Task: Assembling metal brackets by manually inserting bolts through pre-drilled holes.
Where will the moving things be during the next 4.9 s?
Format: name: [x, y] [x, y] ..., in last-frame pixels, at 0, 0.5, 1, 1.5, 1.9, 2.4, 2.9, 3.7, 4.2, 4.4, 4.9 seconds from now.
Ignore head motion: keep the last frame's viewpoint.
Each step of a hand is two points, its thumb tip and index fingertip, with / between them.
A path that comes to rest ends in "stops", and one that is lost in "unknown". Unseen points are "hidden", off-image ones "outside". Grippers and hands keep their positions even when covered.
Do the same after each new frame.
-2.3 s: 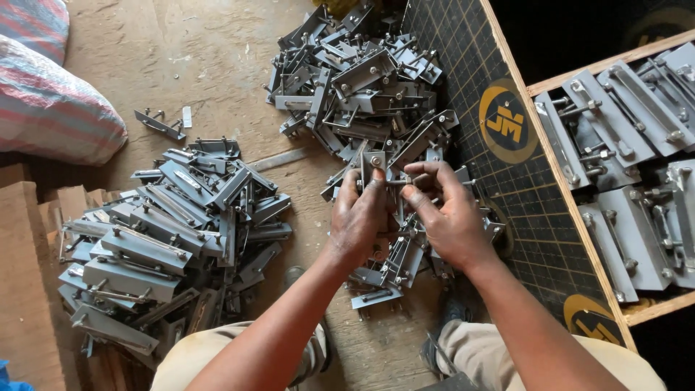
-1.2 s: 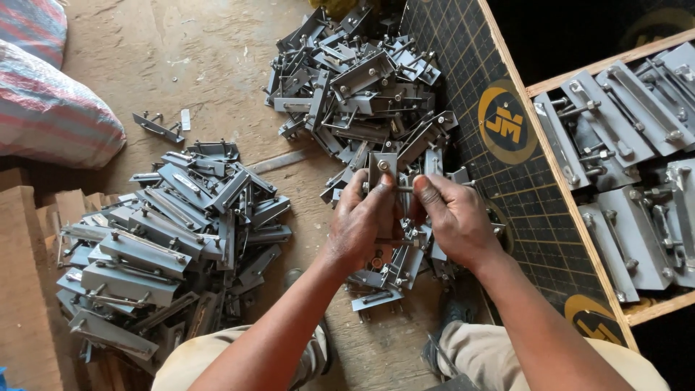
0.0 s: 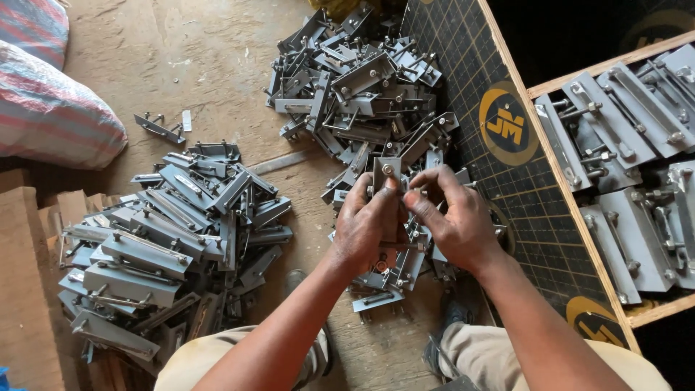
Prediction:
grey metal angle bracket with bolts: [388, 195] [390, 195] [362, 194] [361, 195] [363, 195] [366, 199] [365, 197] [366, 199] [365, 198] [365, 195] [385, 198]
left hand: [392, 181]/[399, 184] [395, 181]/[401, 185] [356, 161]/[361, 172] [359, 161]/[364, 172] [359, 160]/[365, 171] [362, 163]/[366, 174] [363, 162]/[368, 172] [360, 162]/[365, 174] [364, 161]/[369, 173] [373, 168]/[370, 176] [397, 208]/[380, 185]
right hand: [414, 190]/[413, 199] [412, 188]/[415, 211] [395, 212]/[403, 231] [392, 219]/[407, 233] [385, 229]/[396, 219] [395, 217]/[409, 226] [384, 236]/[399, 228] [385, 228]/[407, 234] [384, 224]/[410, 234] [395, 207]/[410, 214] [405, 195]/[413, 183]

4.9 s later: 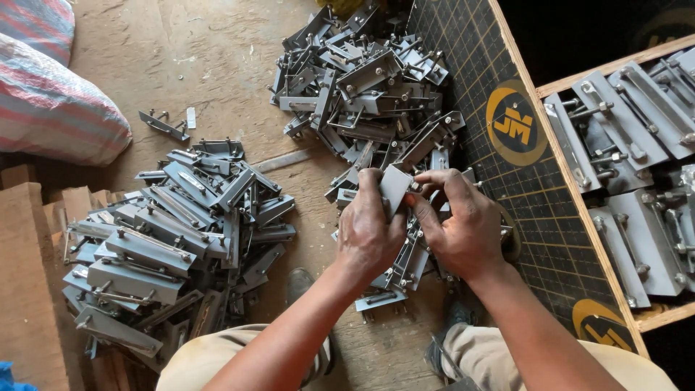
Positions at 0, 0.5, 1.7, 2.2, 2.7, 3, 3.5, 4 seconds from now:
grey metal angle bracket with bolts: [391, 195] [393, 195] [348, 188] [341, 184] [342, 185] stops
left hand: [402, 206]/[386, 183] [398, 210]/[386, 178] [371, 169]/[349, 165] [357, 170]/[337, 170] [360, 175]/[338, 177] [366, 178]/[338, 172] stops
right hand: [411, 193]/[419, 180] [425, 199]/[418, 192] [387, 259]/[388, 248] [380, 236]/[394, 246] [382, 231]/[395, 242] [384, 225]/[393, 233] [383, 230]/[387, 239] [383, 225]/[384, 241]

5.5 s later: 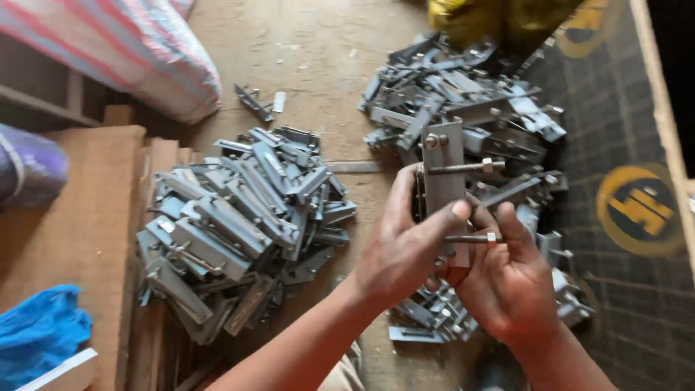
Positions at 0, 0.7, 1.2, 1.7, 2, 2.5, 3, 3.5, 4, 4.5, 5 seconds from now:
grey metal angle bracket with bolts: [445, 195] [182, 114] [234, 146] hidden hidden hidden hidden hidden hidden hidden hidden
grey metal angle bracket with bolts: hidden hidden hidden hidden hidden [442, 195] [497, 197] [599, 264] [545, 252] [524, 259] [534, 256]
left hand: [458, 200]/[448, 177] [189, 117]/[193, 116] [258, 157]/[250, 159] [319, 147]/[317, 148] [428, 221]/[419, 215] [457, 204]/[451, 210] [485, 207]/[475, 205] [560, 282]/[542, 230] [545, 261]/[536, 249] [548, 251]/[534, 232] [570, 263]/[555, 263]
right hand: [505, 204]/[443, 194] [248, 187]/[240, 187] [297, 234]/[285, 241] [371, 252]/[356, 255] [434, 340]/[415, 327] [486, 339]/[464, 318] [572, 271]/[552, 256] [616, 285]/[576, 261] [546, 271]/[524, 252] [555, 258]/[526, 241] [546, 285]/[548, 270]

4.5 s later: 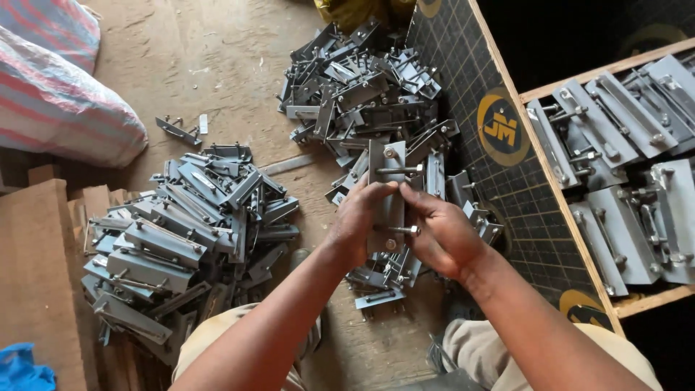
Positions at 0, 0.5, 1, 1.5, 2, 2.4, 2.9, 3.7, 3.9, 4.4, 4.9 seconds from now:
grey metal angle bracket with bolts: [388, 195] [398, 191] [399, 191] [382, 193] [399, 206] [401, 205] [399, 204] [398, 198] [391, 192] stops
left hand: [399, 182]/[397, 172] [418, 187]/[415, 192] [414, 195]/[407, 186] [378, 175]/[388, 173] [394, 188]/[402, 190] [384, 184]/[401, 196] [380, 184]/[398, 201] [379, 169]/[396, 186] [381, 167]/[391, 176] [394, 169]/[399, 173] [397, 171]/[402, 180]
right hand: [405, 186]/[387, 180] [411, 211]/[418, 200] [414, 217]/[408, 197] [425, 194]/[420, 195] [441, 179]/[417, 196] [441, 176]/[421, 207] [435, 179]/[420, 201] [434, 170]/[414, 193] [438, 160]/[409, 184] [425, 175]/[416, 193] [427, 170]/[420, 207]

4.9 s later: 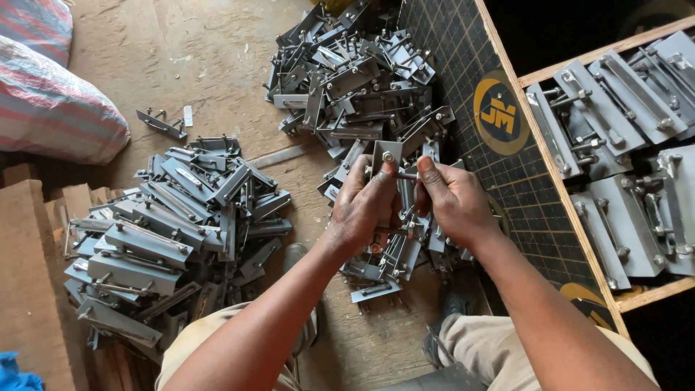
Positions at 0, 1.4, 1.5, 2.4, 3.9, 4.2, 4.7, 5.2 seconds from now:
grey metal angle bracket with bolts: [386, 182] [386, 183] [383, 182] [386, 184] [357, 177] stops
left hand: [390, 162]/[395, 170] [390, 164]/[395, 174] [390, 164]/[395, 173] [390, 168]/[396, 176] [349, 143]/[356, 152] stops
right hand: [422, 159]/[416, 199] [422, 168]/[415, 186] [415, 173]/[413, 181] [410, 170]/[412, 189] [387, 206]/[398, 214] [384, 211]/[394, 210] [383, 210]/[396, 211] [384, 214]/[389, 207]

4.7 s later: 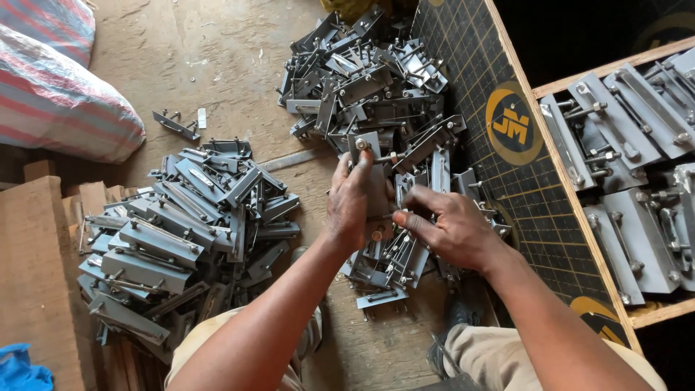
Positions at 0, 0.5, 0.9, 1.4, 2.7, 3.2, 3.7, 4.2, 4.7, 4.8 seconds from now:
grey metal angle bracket with bolts: [370, 185] [371, 185] [373, 184] [375, 187] [395, 212] stops
left hand: [363, 150]/[371, 157] [364, 151]/[372, 157] [364, 152]/[372, 159] [368, 154]/[375, 160] [383, 167]/[392, 168] [388, 169]/[402, 182] [391, 167]/[404, 180] [384, 169]/[398, 183] stops
right hand: [395, 215]/[407, 217] [395, 220]/[399, 213] [392, 211]/[413, 229] [400, 201]/[414, 225] [423, 194]/[423, 177] [434, 177]/[422, 191] [437, 167]/[424, 196] [437, 169]/[422, 189] [437, 167]/[424, 195] [437, 164]/[425, 197]

